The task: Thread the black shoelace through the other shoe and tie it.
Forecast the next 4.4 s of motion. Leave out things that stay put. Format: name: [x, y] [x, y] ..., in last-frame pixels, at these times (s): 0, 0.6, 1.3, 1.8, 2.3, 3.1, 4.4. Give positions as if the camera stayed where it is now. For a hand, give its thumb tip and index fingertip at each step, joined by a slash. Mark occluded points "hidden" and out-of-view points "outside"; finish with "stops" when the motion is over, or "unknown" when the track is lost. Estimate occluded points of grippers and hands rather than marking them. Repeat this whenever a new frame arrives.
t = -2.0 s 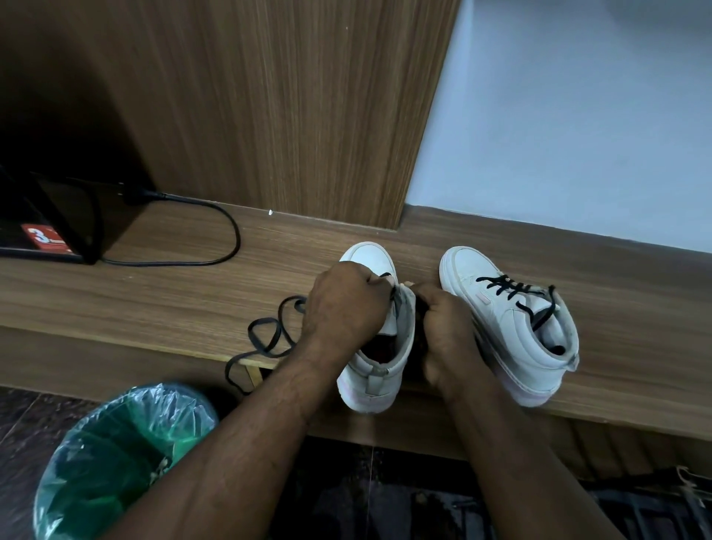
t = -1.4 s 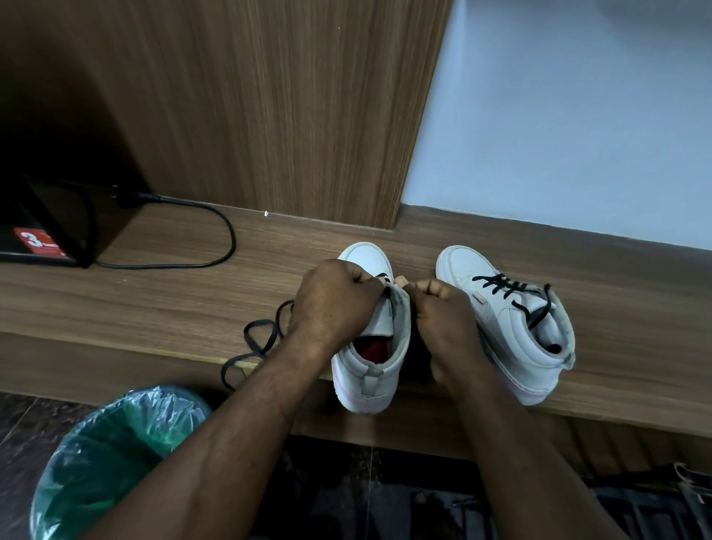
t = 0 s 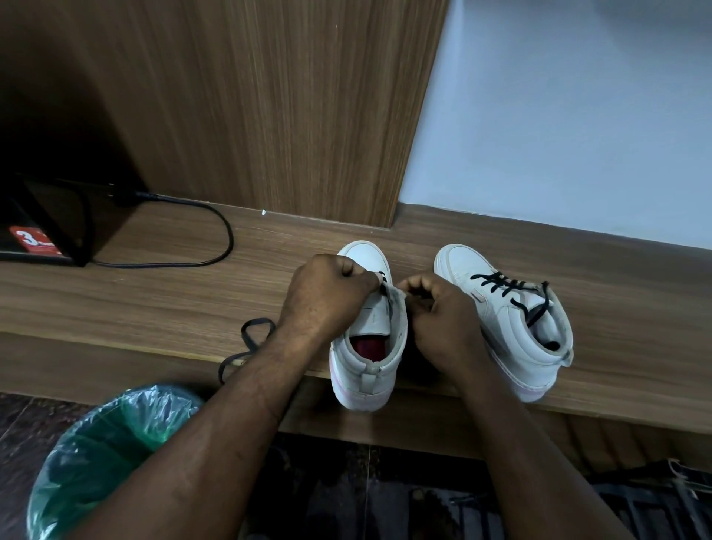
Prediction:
black shoelace: [382, 282] [375, 281] [368, 278] [365, 276] [369, 278] [369, 278] [375, 278]
left hand: [381, 269]/[370, 289] [377, 261]/[367, 277] [356, 212]/[360, 201] [346, 210]/[340, 183] [347, 210]/[335, 178] [371, 238]/[362, 206] [375, 265]/[375, 238]
right hand: [397, 292]/[395, 294] [399, 289]/[395, 292] [403, 292]/[395, 289] [413, 301]/[405, 293] [414, 308]/[405, 305] [411, 300]/[399, 285] [408, 295]/[398, 281]

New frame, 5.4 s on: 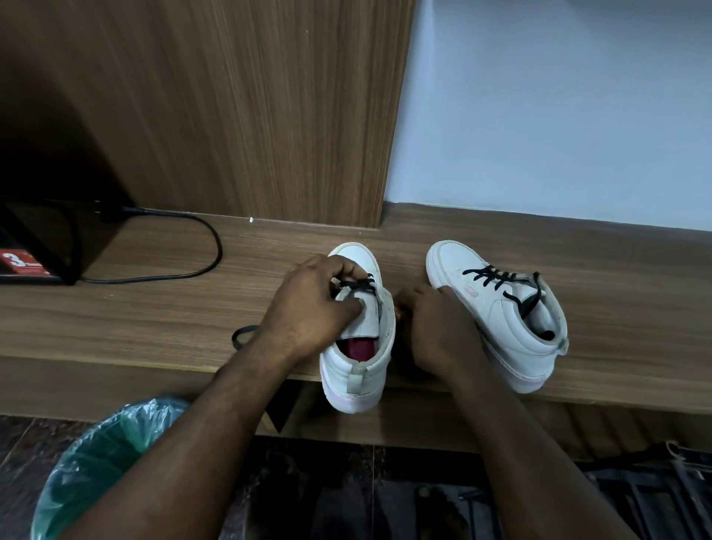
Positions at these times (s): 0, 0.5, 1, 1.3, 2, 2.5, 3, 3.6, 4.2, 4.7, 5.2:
white sneaker with red insole: [358, 327] [355, 327] [356, 328] [356, 328] [355, 331] [354, 329] [345, 322] [361, 326] [357, 326] stops
black shoelace: [358, 285] [356, 282] [360, 285] [363, 281] [363, 281] [363, 281] [362, 274] [364, 277] [366, 276] [390, 286] [388, 287]
left hand: [361, 301]/[368, 275] [352, 301]/[365, 275] [358, 309]/[360, 280] [352, 325]/[360, 296] [359, 295]/[364, 284] [350, 342]/[350, 291] [342, 271]/[344, 261] [368, 309]/[358, 281] [353, 277]/[351, 276] [351, 263]/[337, 263] [328, 259]/[329, 266]
right hand: [408, 310]/[394, 310] [390, 294]/[385, 296] [388, 294]/[388, 300] [383, 295]/[386, 303] [383, 294]/[386, 304] [383, 293]/[381, 296] [385, 286]/[385, 296] [391, 291]/[390, 297] [378, 276]/[381, 281] [364, 287]/[368, 278] [368, 260]/[382, 287]

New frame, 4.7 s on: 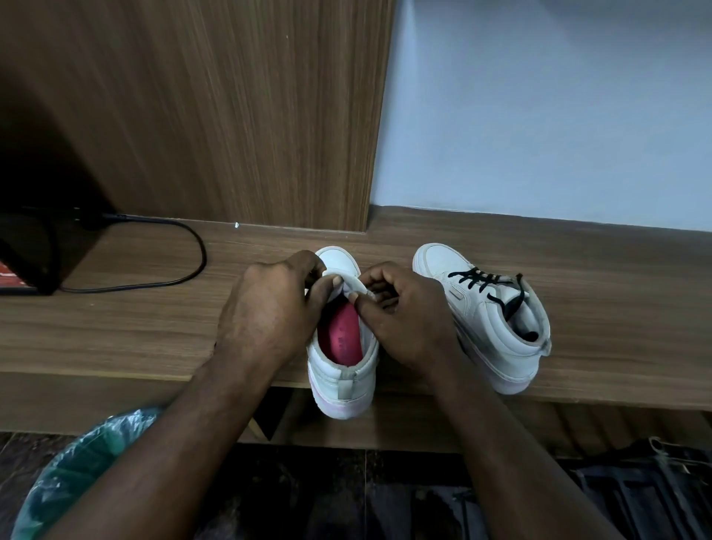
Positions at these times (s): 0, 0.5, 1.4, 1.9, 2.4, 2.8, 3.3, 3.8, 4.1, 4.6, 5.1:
white sneaker with red insole: [343, 332] [342, 336] [344, 336] [347, 339] [354, 350] [344, 336] stops
black shoelace: [376, 293] [375, 294] [372, 295] [375, 285] [393, 253] [388, 244] [389, 262] [381, 248] [357, 247] [385, 266] [387, 273]
left hand: [338, 270]/[324, 270] [315, 266]/[316, 272] [357, 294]/[336, 274] [354, 268]/[347, 268] [384, 256]/[385, 257] [337, 258]/[345, 265] [354, 233]/[353, 248] [348, 245]/[352, 256] [275, 254]/[281, 268] [364, 236]/[374, 235] [355, 293]/[335, 274]
right hand: [351, 294]/[356, 284] [355, 266]/[370, 293] [379, 294]/[378, 305] [384, 266]/[386, 292] [408, 238]/[400, 258] [461, 225]/[449, 249] [436, 231]/[427, 244] [416, 236]/[407, 258] [450, 236]/[435, 248] [459, 233]/[463, 234] [441, 255]/[455, 202]

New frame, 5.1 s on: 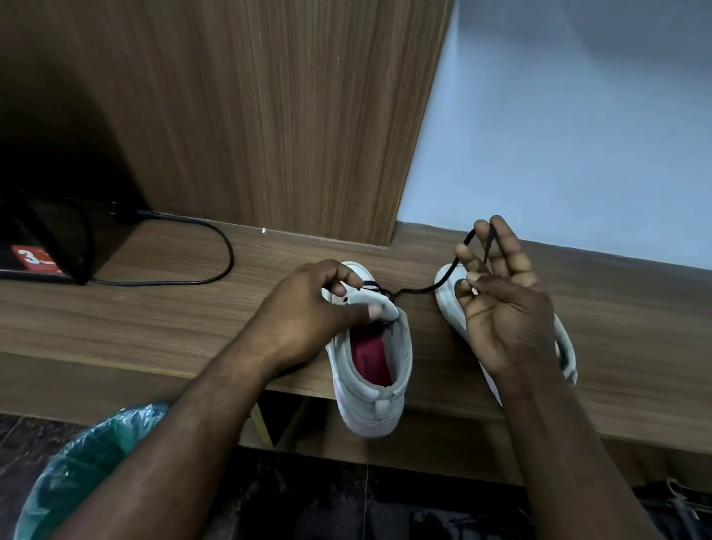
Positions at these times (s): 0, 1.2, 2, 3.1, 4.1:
black shoelace: [417, 291] [392, 314] [375, 308] [394, 312] [334, 323]
left hand: [385, 307]/[365, 287] [346, 323]/[349, 316] [361, 308]/[352, 323] [358, 309]/[357, 322] [309, 297]/[307, 297]
right hand: [468, 277]/[485, 226] [395, 287]/[392, 275] [379, 306]/[381, 304] [369, 315]/[369, 319] [368, 314]/[372, 311]

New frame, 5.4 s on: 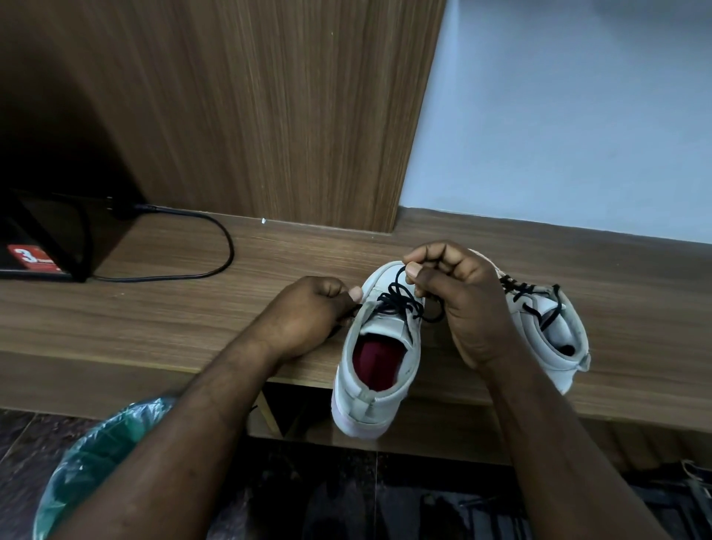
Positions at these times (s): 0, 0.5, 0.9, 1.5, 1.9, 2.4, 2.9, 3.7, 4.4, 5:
white sneaker with red insole: [379, 349] [379, 349] [379, 349] [378, 349] [378, 349] [379, 349] [379, 350] [364, 343] [385, 349] [385, 351]
black shoelace: [397, 299] [399, 297] [398, 298] [400, 298] [403, 306] [403, 308] [402, 307] [377, 293] [399, 303] [399, 303]
left hand: [367, 286]/[353, 319] [342, 316]/[334, 326] [344, 303]/[346, 308] [365, 302]/[361, 307] [370, 305]/[366, 317] [360, 313]/[355, 321] [358, 305]/[355, 300] [310, 325]/[303, 323] [358, 311]/[345, 318] [362, 317]/[366, 316]
right hand: [409, 268]/[406, 260] [480, 237]/[480, 226] [487, 229]/[480, 219] [502, 220]/[497, 206] [484, 225]/[479, 213] [471, 230]/[464, 217] [469, 232]/[462, 219] [463, 236]/[457, 224] [441, 241]/[433, 229] [428, 251]/[420, 240]

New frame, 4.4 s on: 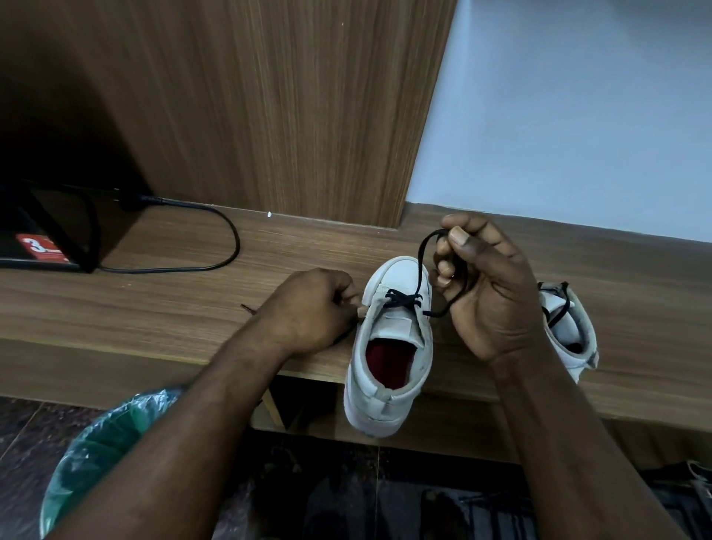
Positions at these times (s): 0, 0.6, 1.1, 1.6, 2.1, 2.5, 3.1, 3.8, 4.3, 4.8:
black shoelace: [405, 298] [405, 299] [398, 296] [400, 299] [396, 300] [395, 299] [391, 300] [397, 306] [358, 323] [396, 306]
left hand: [363, 306]/[350, 313] [368, 312]/[372, 311] [337, 333]/[333, 334] [363, 307]/[360, 317] [362, 312]/[336, 329] [368, 308]/[364, 315] [358, 319]/[334, 334] [368, 305]/[369, 312] [355, 322]/[337, 336] [365, 316]/[363, 319]
right hand: [449, 236]/[441, 224] [435, 247]/[427, 235] [415, 261]/[408, 250] [417, 257]/[406, 251] [413, 262]/[402, 261] [405, 264]/[392, 257] [406, 262]/[396, 261] [398, 273]/[390, 263] [382, 309]/[384, 284] [401, 299]/[401, 286]

